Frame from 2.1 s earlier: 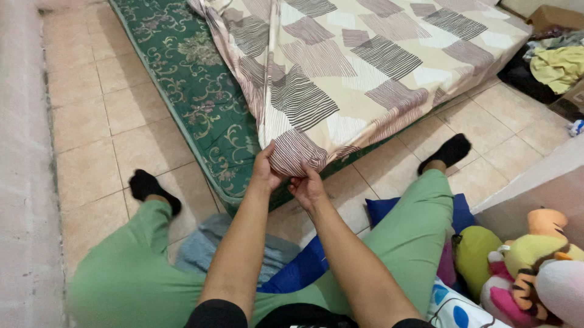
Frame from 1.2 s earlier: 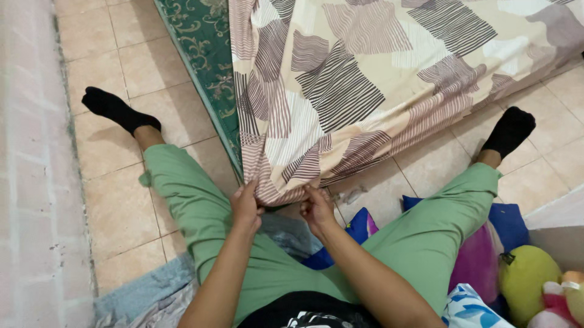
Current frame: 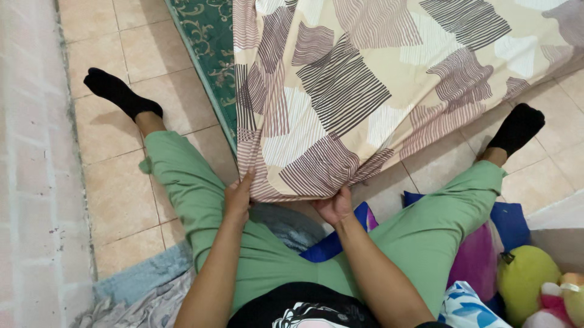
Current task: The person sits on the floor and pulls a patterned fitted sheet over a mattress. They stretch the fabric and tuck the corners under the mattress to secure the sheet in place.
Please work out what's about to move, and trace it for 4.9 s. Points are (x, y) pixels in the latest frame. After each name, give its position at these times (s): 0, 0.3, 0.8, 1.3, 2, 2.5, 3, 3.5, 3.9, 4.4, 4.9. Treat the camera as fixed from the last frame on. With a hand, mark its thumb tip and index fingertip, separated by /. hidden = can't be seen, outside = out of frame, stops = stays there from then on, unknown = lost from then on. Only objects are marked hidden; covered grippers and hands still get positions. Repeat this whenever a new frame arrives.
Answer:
beige patterned fitted sheet: (374, 77) (367, 77) (365, 75) (378, 67) (372, 69) (366, 66) (358, 80) (353, 91) (343, 97) (347, 91) (355, 85)
green floral mattress: (212, 50) (212, 50) (212, 50) (212, 50) (212, 50) (212, 50) (212, 50) (212, 50) (212, 50) (184, 60) (173, 44)
left hand: (251, 170)/(257, 174) (245, 166)/(252, 177) (244, 163)/(250, 174) (235, 162)/(244, 171) (241, 164)/(251, 168) (258, 177)/(272, 185) (255, 170)/(261, 170) (242, 180)/(245, 189) (241, 187)/(244, 187) (245, 182)/(251, 187) (233, 138)/(229, 145)
right hand: (336, 176)/(316, 170) (329, 178)/(315, 170) (326, 175)/(315, 168) (324, 158)/(323, 160) (325, 165)/(324, 162) (341, 167)/(342, 163) (360, 178)/(337, 165) (325, 190)/(313, 190) (301, 214)/(298, 214) (293, 220)/(291, 216) (297, 218)/(296, 215)

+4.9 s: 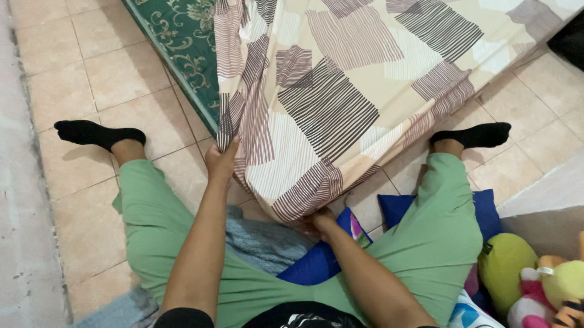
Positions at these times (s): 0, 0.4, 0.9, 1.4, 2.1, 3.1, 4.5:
beige patterned fitted sheet: (351, 77) (346, 81) (348, 91) (350, 90) (339, 87) (334, 107) (382, 102)
green floral mattress: (187, 41) (179, 36) (176, 41) (182, 39) (184, 40) (195, 71) (194, 52)
left hand: (236, 140)/(232, 148) (217, 148)/(223, 156) (245, 199)/(259, 199) (261, 196)/(263, 189) (255, 198)/(258, 196) (250, 183)/(263, 181) (352, 188)/(348, 170)
right hand: (305, 214)/(303, 212) (309, 221)/(312, 214) (311, 231)/(315, 225) (312, 227)/(315, 219) (299, 232)/(304, 220) (300, 216)/(308, 199) (357, 182)/(361, 169)

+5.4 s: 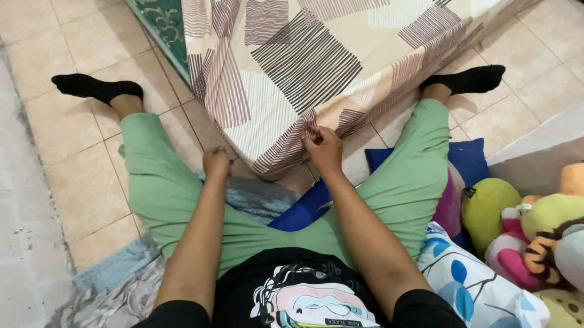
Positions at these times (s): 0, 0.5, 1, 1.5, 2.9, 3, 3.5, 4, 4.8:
beige patterned fitted sheet: (315, 55) (306, 51) (296, 50) (287, 46) (278, 34) (280, 36) (278, 35) (283, 29) (281, 39)
left hand: (221, 144)/(224, 148) (232, 152)/(238, 154) (212, 141)/(228, 142) (199, 139)/(213, 153) (266, 153)/(259, 152) (271, 156)/(260, 152) (274, 160)/(259, 155) (272, 161)/(258, 156) (252, 174)/(240, 166)
right hand: (304, 136)/(311, 128) (303, 136)/(309, 138) (309, 134)/(313, 140) (287, 140)/(292, 158) (276, 147)/(289, 156) (281, 145)/(292, 153) (290, 154)/(295, 149) (305, 149)/(301, 154) (272, 175)/(279, 187)

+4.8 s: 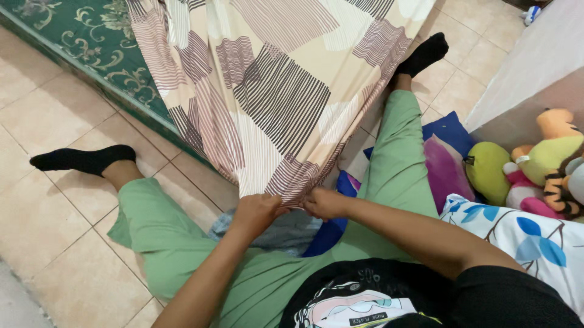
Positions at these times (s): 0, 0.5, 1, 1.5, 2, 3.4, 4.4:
beige patterned fitted sheet: (278, 73) (298, 86) (322, 105) (333, 101) (326, 98) (321, 101) (319, 100)
green floral mattress: (93, 47) (93, 47) (93, 47) (93, 47) (93, 47) (166, 123) (172, 135)
left hand: (287, 212)/(273, 207) (296, 225)/(286, 221) (305, 229)/(300, 229) (276, 221)/(282, 211) (251, 227)/(257, 213) (252, 218)/(256, 206) (284, 221)/(280, 223)
right hand: (303, 205)/(312, 214) (316, 216)/(318, 224) (334, 223)/(333, 201) (328, 217)/(326, 200) (329, 216)/(324, 196) (321, 203)/(318, 208) (317, 216)/(317, 213)

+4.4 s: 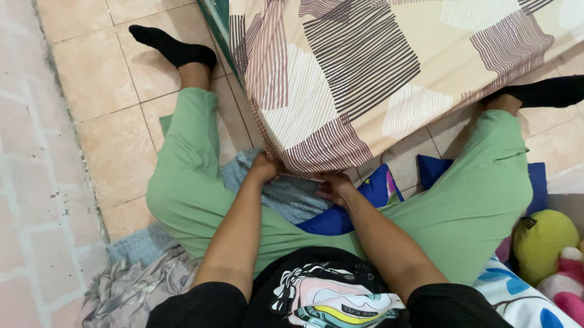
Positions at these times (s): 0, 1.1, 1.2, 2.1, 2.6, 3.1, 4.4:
beige patterned fitted sheet: (379, 59) (388, 55) (386, 57) (383, 59) (377, 56) (370, 49) outside
green floral mattress: (219, 23) outside outside outside outside outside outside
left hand: (284, 163)/(282, 164) (288, 167)/(287, 164) (286, 168)/(285, 168) (284, 168)/(282, 160) (252, 139)/(252, 137) (246, 127)/(245, 126) outside
right hand: (319, 177)/(320, 174) (309, 178)/(319, 167) (317, 173)/(315, 167) (319, 168)/(308, 164) (327, 155)/(314, 153) (323, 167)/(320, 177) outside

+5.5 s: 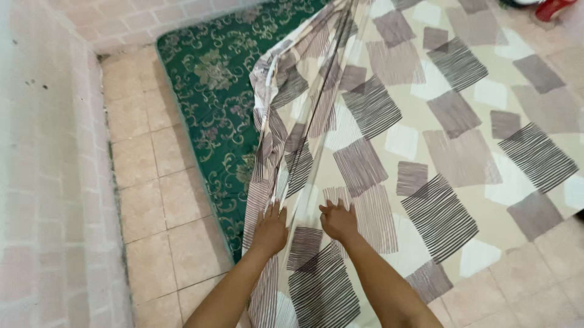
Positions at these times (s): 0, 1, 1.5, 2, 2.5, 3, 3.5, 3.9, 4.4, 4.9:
beige patterned fitted sheet: (420, 128) (420, 128) (420, 128) (420, 128) (420, 128) (420, 128) (420, 128) (420, 128) (420, 128) (277, 75)
left hand: (288, 229)/(283, 207) (26, 257)/(28, 213) outside outside outside outside outside outside (189, 14)/(199, 15) (216, 70)/(219, 70)
right hand: (324, 216)/(321, 207) (170, 213)/(181, 180) (87, 123)/(102, 111) outside outside outside outside outside (192, 33)/(205, 44) (241, 81)/(246, 82)

